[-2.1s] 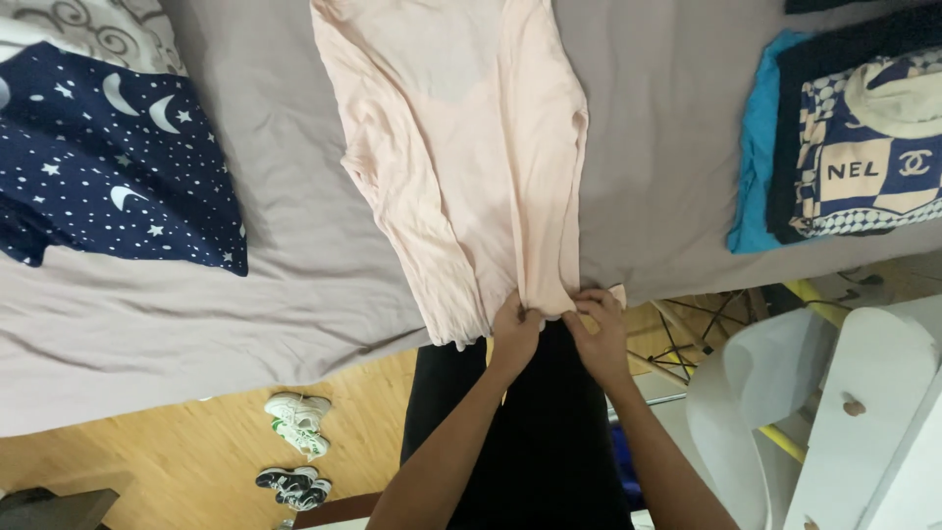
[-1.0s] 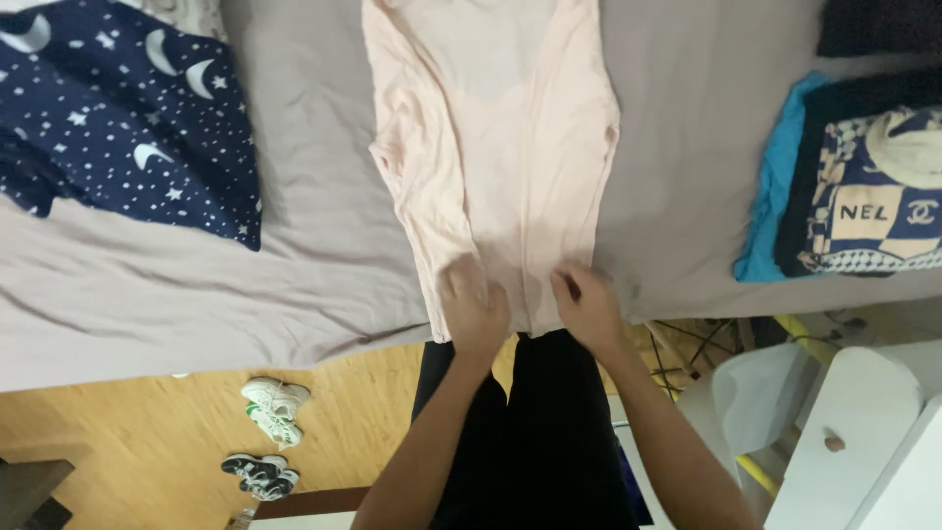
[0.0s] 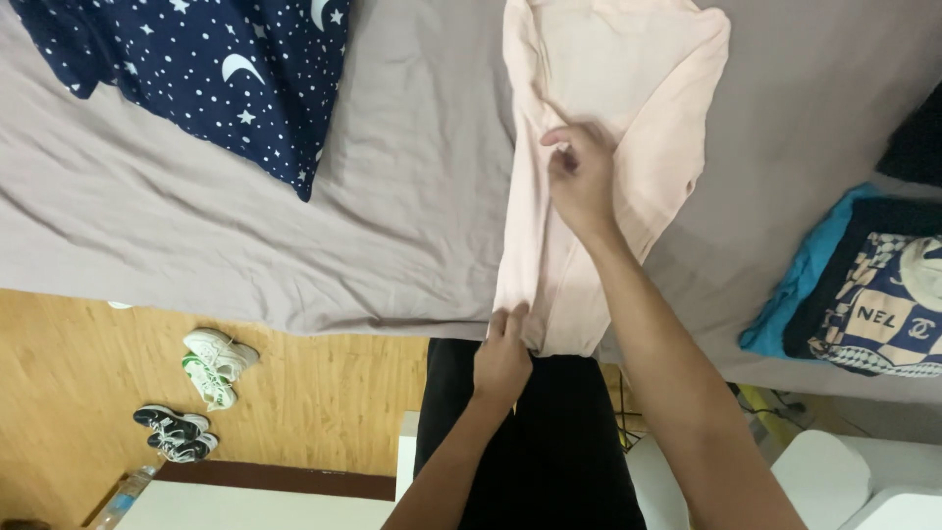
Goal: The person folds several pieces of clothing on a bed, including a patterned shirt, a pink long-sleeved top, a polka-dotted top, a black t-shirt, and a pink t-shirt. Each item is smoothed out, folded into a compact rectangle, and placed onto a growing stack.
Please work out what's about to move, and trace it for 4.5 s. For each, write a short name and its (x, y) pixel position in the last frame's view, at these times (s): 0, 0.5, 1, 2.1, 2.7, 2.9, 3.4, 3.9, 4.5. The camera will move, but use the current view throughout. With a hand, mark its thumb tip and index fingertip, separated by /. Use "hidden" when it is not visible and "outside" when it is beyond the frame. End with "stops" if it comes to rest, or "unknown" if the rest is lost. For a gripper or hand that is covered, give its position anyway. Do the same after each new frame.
pink long-sleeved top: (615, 162) (597, 165) (596, 174) (565, 174) (566, 183) (563, 189) (571, 188) (571, 181) (569, 179)
left hand: (518, 340)/(518, 304) (578, 284)/(568, 267) (695, 205)/(667, 182) (522, 280)/(498, 260) (504, 358)/(491, 345) (491, 357)/(483, 344) (485, 292)/(504, 288) (512, 268)/(496, 249) (521, 239)/(495, 208)
right hand: (554, 157)/(546, 142) (621, 209)/(627, 189) (607, 291)/(620, 297) (569, 339)/(579, 331) (552, 363)/(564, 346) (554, 371)/(571, 355) (614, 307)/(597, 291) (561, 321)/(569, 283) (586, 262)/(608, 242)

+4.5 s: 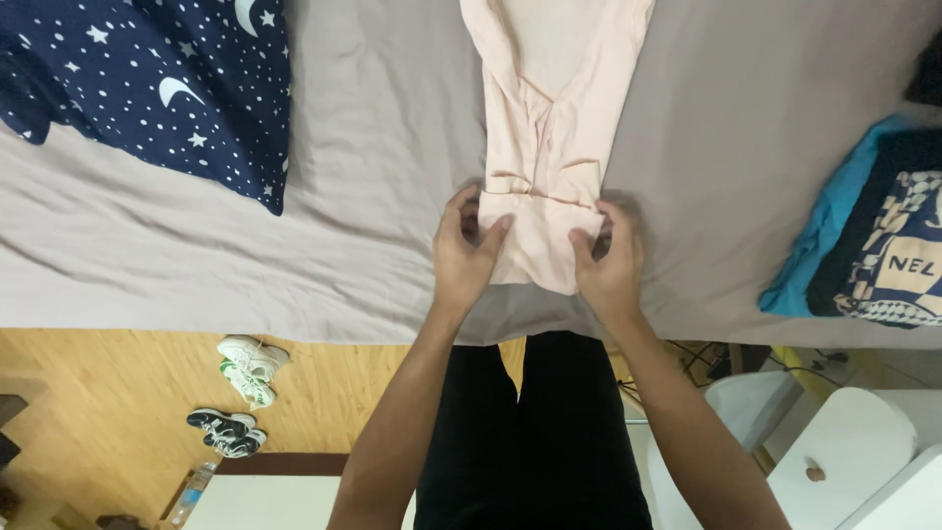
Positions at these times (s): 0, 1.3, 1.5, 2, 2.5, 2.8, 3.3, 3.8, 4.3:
pink long-sleeved top: (549, 144) (547, 145) (538, 173) (515, 127) (526, 109) (495, 148) (499, 352) (803, 412) outside
left hand: (503, 216)/(473, 185) (488, 283)/(512, 237) (484, 333)/(518, 291) (455, 94)/(445, 88) (466, 200)/(443, 172) (449, 244)/(501, 238) (382, 409)/(472, 331) (799, 453)/(774, 385) outside
right hand: (577, 232)/(598, 208) (568, 286)/(563, 241) (587, 330)/(555, 287) (564, 106)/(558, 75) (513, 197)/(498, 135) (514, 187)/(505, 138) outside/(570, 422) outside/(925, 387) outside

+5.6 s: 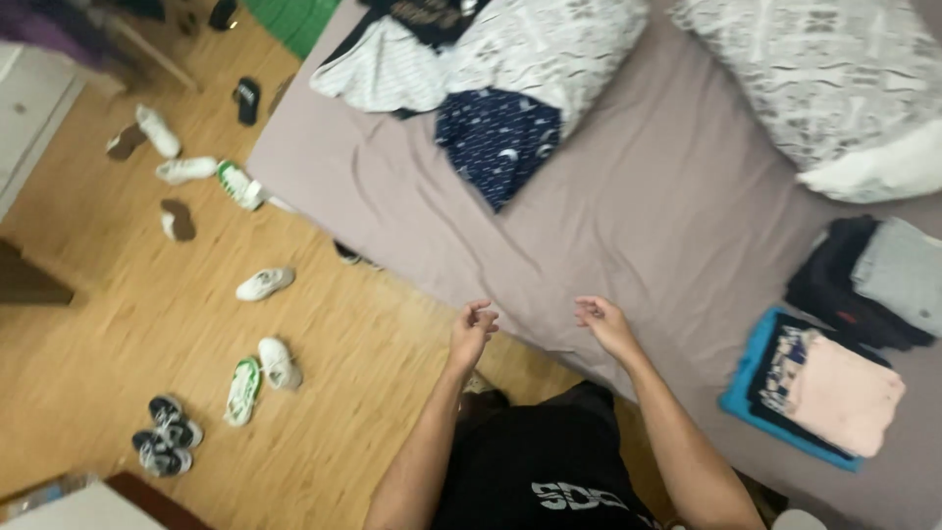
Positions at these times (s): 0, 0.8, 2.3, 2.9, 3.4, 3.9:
white polka-dot top with black back: (383, 71) (383, 71) (362, 78) (407, 173) (429, 180) (432, 281)
left hand: (492, 314)/(490, 304) (419, 218)/(419, 210) (393, 156)/(396, 145) (419, 186)/(420, 196) (424, 180)/(431, 166) (417, 284)/(433, 266)
right hand: (587, 311)/(579, 301) (464, 200)/(459, 196) (430, 175)/(427, 174) (453, 183)/(439, 156) (482, 210)/(487, 190) (472, 284)/(459, 263)

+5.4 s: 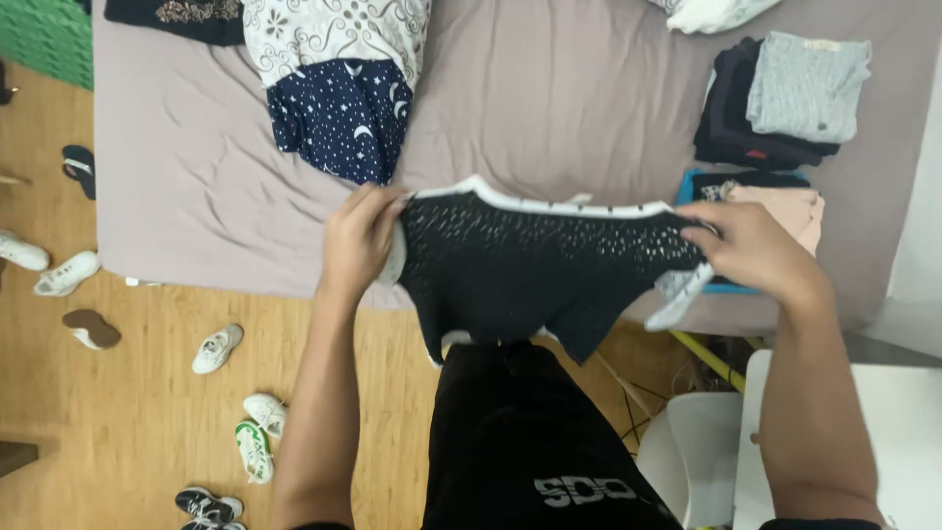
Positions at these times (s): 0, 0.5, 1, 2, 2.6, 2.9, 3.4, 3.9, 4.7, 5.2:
white polka-dot top with black back: (533, 268) (523, 197) (513, 191) (497, 195) (513, 191) (532, 192) (547, 197) (554, 187) (554, 190) (565, 192)
left hand: (399, 201)/(402, 194) (445, 124)/(444, 123) (442, 151)/(426, 134) (424, 196)/(413, 193) (468, 253)/(461, 233) (507, 262)/(502, 232) (523, 266)/(519, 241) (515, 144)/(494, 139) (522, 156)/(529, 137) (512, 149)/(518, 146)
right hand: (684, 239)/(670, 221) (616, 140)/(604, 124) (549, 139)/(541, 124) (427, 132)/(425, 120) (456, 140)/(457, 135) (531, 149)/(525, 145) (556, 157)/(550, 143) (560, 161)/(555, 140) (554, 168)/(555, 157) (526, 183)/(531, 147)

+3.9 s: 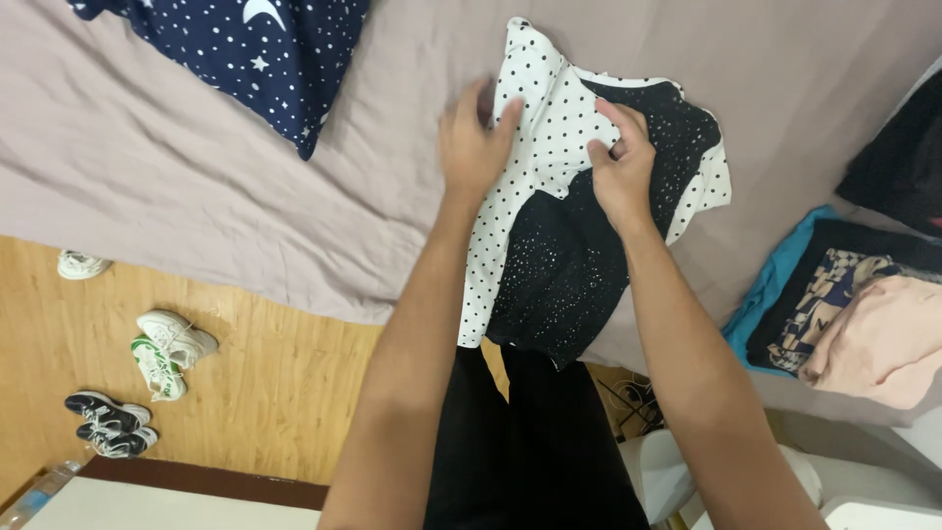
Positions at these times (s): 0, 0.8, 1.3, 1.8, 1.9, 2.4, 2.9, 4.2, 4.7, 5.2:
white polka-dot top with black back: (567, 191) (566, 194) (581, 209) (568, 202) (569, 205) (558, 217) (545, 202) (540, 201) (547, 198) (552, 203)
left hand: (518, 101)/(484, 75) (526, 124)/(548, 93) (513, 102)/(527, 96) (508, 172)/(516, 145) (522, 181)/(526, 153) (673, 288)/(712, 210) (610, 202)/(619, 166) (611, 184)/(570, 132) (503, 190)/(504, 139) (536, 200)/(539, 150)
right hand: (591, 145)/(595, 105) (577, 157)/(586, 135) (517, 182)/(545, 119) (554, 233)/(555, 203) (602, 246)/(609, 225) (622, 294)/(631, 290) (566, 362)/(587, 334) (519, 342)/(519, 304) (582, 198)/(587, 159) (581, 169)/(591, 141)

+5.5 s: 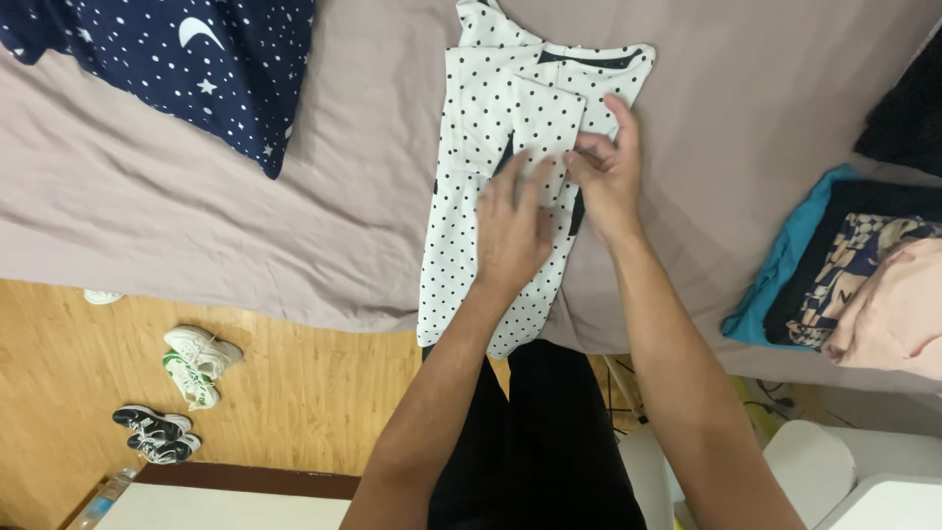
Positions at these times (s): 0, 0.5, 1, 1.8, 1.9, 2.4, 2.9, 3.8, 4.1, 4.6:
white polka-dot top with black back: (515, 184) (515, 178) (511, 178) (488, 191) (486, 194) (482, 197) (485, 185) (509, 149) (502, 177) (498, 200)
left hand: (547, 218)/(553, 156) (522, 207)/(533, 160) (496, 260)/(501, 227) (457, 330)/(450, 330) (450, 331)/(429, 325) (412, 325)/(392, 298) (413, 253)/(428, 246) (458, 251)/(490, 216) (439, 297)/(472, 250) (444, 189)/(441, 160)
right hand: (569, 155)/(597, 103) (576, 169)/(591, 131) (536, 259)/(550, 220) (507, 328)/(536, 303) (504, 328)/(531, 311) (499, 340)/(530, 315) (543, 284)/(534, 260) (520, 277)/(513, 222) (534, 300)/(515, 253) (561, 194)/(549, 174)

